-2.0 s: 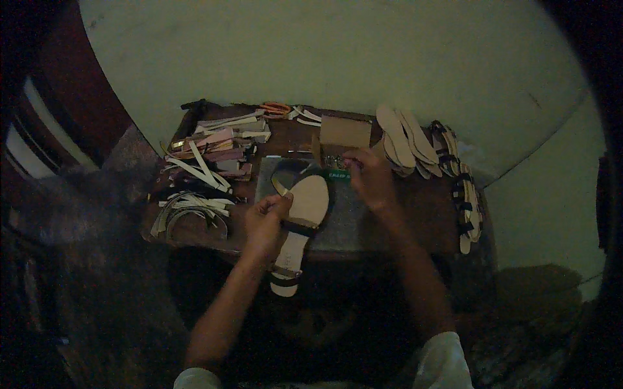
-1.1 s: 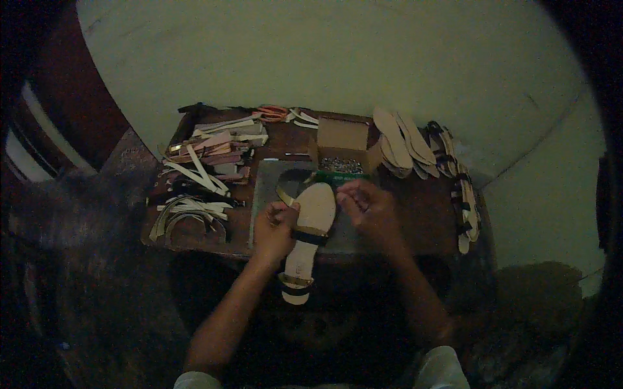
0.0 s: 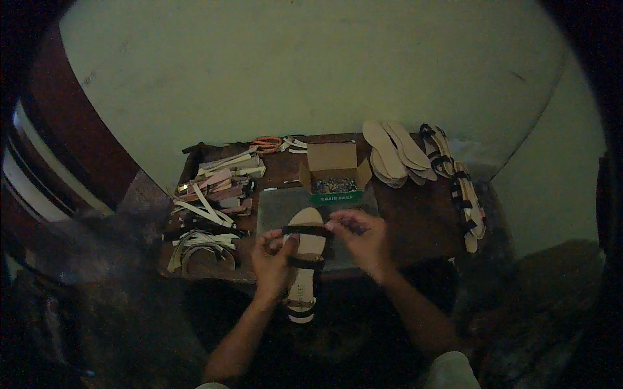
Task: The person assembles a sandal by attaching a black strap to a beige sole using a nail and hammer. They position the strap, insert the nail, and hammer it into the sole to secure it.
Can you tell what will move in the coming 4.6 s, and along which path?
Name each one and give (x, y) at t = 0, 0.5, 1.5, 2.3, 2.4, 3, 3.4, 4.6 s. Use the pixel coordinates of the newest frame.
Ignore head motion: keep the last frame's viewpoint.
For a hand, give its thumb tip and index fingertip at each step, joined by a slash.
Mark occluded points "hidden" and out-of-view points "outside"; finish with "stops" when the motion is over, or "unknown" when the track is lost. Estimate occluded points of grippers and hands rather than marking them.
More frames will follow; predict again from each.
beige sandal with black straps: (305, 264) (304, 262) (312, 263) (325, 256) (325, 256) (326, 271) stops
left hand: (294, 238)/(283, 234) (290, 238)/(276, 235) (297, 241)/(282, 234) (310, 245)/(298, 231) (308, 242)/(297, 225) (306, 252)/(304, 250) (308, 250)/(305, 248) (305, 245)/(300, 245)
right hand: (333, 227)/(333, 218) (333, 224)/(328, 217) (330, 229)/(331, 219) (330, 228)/(328, 224) (330, 229)/(327, 225) (323, 249)/(319, 244) (325, 242)/(320, 237) (326, 247)/(316, 237)

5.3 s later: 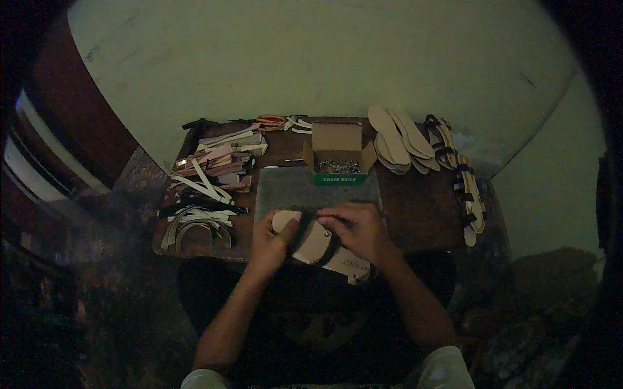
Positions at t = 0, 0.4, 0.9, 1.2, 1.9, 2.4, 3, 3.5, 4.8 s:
left hand: (297, 220)/(296, 216) (297, 220)/(304, 218) (305, 222)/(310, 224) (303, 222)/(305, 222) (304, 223)/(299, 213) (302, 222)/(295, 215) (302, 221)/(294, 215) (302, 221)/(298, 216) (296, 219)/(301, 212)

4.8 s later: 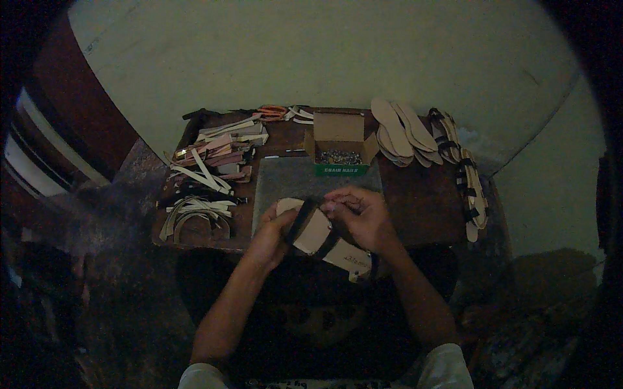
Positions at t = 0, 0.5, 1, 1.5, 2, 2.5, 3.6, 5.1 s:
left hand: (296, 210)/(302, 203) (305, 212)/(312, 205) (301, 212)/(309, 206) (302, 212)/(310, 210) (303, 210)/(308, 209) (304, 212)/(307, 210) (309, 217)/(305, 213) (307, 221)/(313, 219)
right hand: (331, 206)/(326, 202) (326, 223)/(325, 214) (325, 217)/(326, 211) (327, 219)/(325, 213) (324, 220)/(322, 215) (323, 220)/(323, 213) (329, 222)/(322, 206) (321, 225)/(318, 214)

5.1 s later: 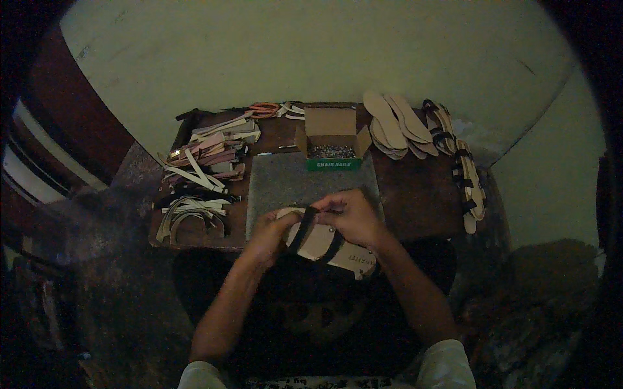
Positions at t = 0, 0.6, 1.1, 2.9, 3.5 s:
beige sandal with black straps: (327, 245) (328, 247) (329, 242) (304, 204) (305, 189)
left hand: (300, 217)/(307, 215) (301, 222)/(304, 219) (304, 221)/(306, 217) (262, 195)/(268, 189) (255, 191)/(256, 188)
right hand: (315, 220)/(312, 209) (316, 221)/(312, 214) (315, 218)/(313, 212) (340, 197)/(339, 168) (343, 198)/(353, 158)

